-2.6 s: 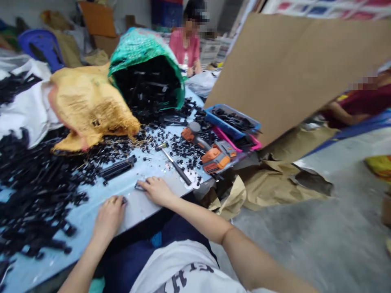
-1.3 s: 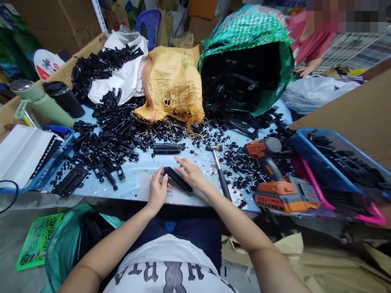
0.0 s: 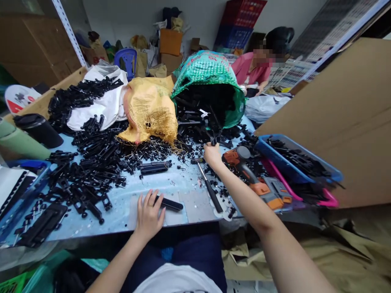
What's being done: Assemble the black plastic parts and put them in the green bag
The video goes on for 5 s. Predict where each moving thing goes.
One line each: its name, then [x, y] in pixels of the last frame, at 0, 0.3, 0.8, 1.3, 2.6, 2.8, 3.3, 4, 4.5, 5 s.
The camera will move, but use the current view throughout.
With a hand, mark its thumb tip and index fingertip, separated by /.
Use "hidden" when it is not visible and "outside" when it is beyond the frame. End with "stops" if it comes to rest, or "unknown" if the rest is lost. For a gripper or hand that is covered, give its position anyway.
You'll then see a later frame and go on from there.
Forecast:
long black plastic arm: [213, 140] [209, 152] [195, 197] [193, 223] [186, 213] [184, 214] [184, 214] [184, 214] [184, 214] [179, 211]
long black plastic arm: [218, 138] [209, 149] [195, 167] stops
left hand: [164, 208]/[166, 196] [170, 206]/[170, 202] [181, 192]/[177, 188] [177, 206]/[178, 199] [169, 192]/[163, 183] [144, 176]/[141, 174] [142, 206]/[140, 203] [145, 213]/[149, 208] [150, 214]/[153, 205] [176, 217]/[173, 200]
right hand: [208, 150]/[204, 149] [211, 160]/[212, 151] [191, 188]/[189, 173] [194, 224]/[195, 216] [186, 212]/[190, 206] [186, 183]/[187, 180] [180, 171]/[178, 172] [178, 203]/[175, 201] [181, 200]/[177, 201] [181, 209]/[175, 200]

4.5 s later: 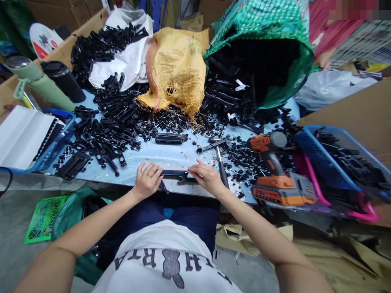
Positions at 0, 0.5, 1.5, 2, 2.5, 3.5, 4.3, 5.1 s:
black plastic channel body: [173, 174] [171, 174] [168, 176] [169, 177] hidden [167, 145] stops
left hand: [160, 178]/[164, 171] [183, 186]/[184, 171] [174, 167]/[167, 172] [173, 172]/[164, 175] unknown
right hand: [192, 173]/[188, 172] [190, 180]/[186, 171] [184, 185]/[193, 181] [186, 192]/[193, 179] unknown

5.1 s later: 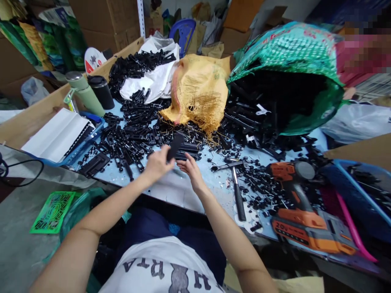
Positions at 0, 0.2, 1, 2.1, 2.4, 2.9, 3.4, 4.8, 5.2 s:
long black plastic arm: [227, 166] [227, 166] [227, 166] [226, 167] [237, 163] [208, 202] [213, 199] [228, 207] [228, 207]
black plastic channel body: hidden [193, 175] [196, 177] [192, 188] [187, 185] [182, 185] [181, 185] [189, 186] [190, 187]
short black plastic link: hidden hidden [179, 167] hidden hidden hidden hidden [178, 193] [177, 193]
right hand: [185, 162]/[183, 156] [193, 162]/[189, 162] [193, 179]/[194, 169] [227, 163]/[229, 163] [233, 165]/[237, 167] [208, 206]/[214, 202] [211, 203]/[214, 201] [218, 170]/[215, 167] [216, 180]/[214, 177]

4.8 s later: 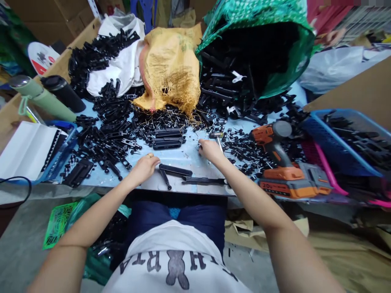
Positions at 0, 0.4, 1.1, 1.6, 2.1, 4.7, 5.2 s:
long black plastic arm: [203, 181] [203, 181] [203, 181] [191, 180] [201, 220] hidden hidden
black plastic channel body: [175, 170] [176, 171] [176, 171] [179, 173] [187, 223] [164, 156] [164, 156]
short black plastic link: [166, 179] [165, 180] [165, 180] [167, 187] hidden hidden hidden
left hand: [157, 161]/[158, 164] [163, 165]/[161, 167] [162, 169]/[166, 165] [176, 182]/[179, 170] [177, 206]/[179, 210] [138, 117]/[133, 118] [142, 152]/[146, 148]
right hand: [202, 148]/[200, 145] [201, 158]/[199, 155] [194, 174]/[189, 173] [194, 182]/[196, 173] [221, 226]/[211, 212] unknown

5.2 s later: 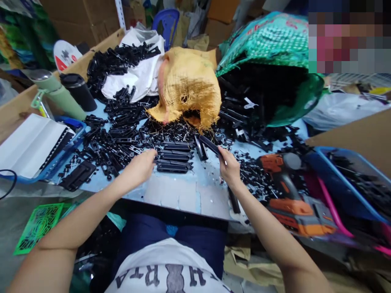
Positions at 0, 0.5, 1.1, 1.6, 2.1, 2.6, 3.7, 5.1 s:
black plastic channel body: [211, 146] [203, 190] [196, 189] [193, 182] [193, 183] [181, 179] [174, 187] [180, 188]
short black plastic link: hidden [179, 186] [185, 184] hidden hidden hidden hidden [168, 195]
long black plastic arm: hidden hidden hidden hidden hidden hidden [238, 203] [219, 205]
left hand: [153, 163]/[157, 160] [174, 189]/[180, 185] [184, 190]/[189, 178] [186, 189]/[191, 178] [186, 183]/[193, 172] [173, 180]/[174, 170] [192, 194]/[195, 186] [190, 141]/[187, 136]
right hand: [222, 157]/[218, 145] [209, 206]/[193, 199] [193, 185]/[188, 171] [193, 188]/[188, 172] [193, 186]/[194, 168] [182, 177]/[180, 164] [209, 200]/[205, 194] [207, 189]/[207, 185]

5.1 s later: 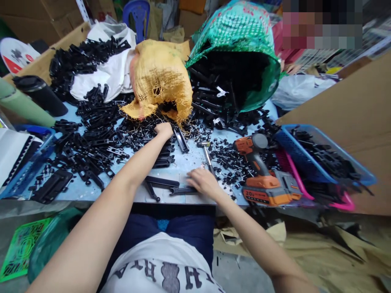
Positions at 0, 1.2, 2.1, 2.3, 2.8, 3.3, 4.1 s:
long black plastic arm: [186, 191] [178, 205] stops
left hand: [169, 135]/[167, 131] [154, 180]/[153, 174] [148, 182]/[154, 176] [150, 183]/[154, 173] [160, 193]/[153, 195] [153, 194]/[150, 198] [171, 185]/[174, 173]
right hand: [188, 179]/[188, 175] [186, 158]/[187, 155] [180, 179]/[178, 176] [179, 185]/[175, 182] [171, 192]/[166, 181] [149, 187]/[145, 179] [160, 197]/[161, 196]

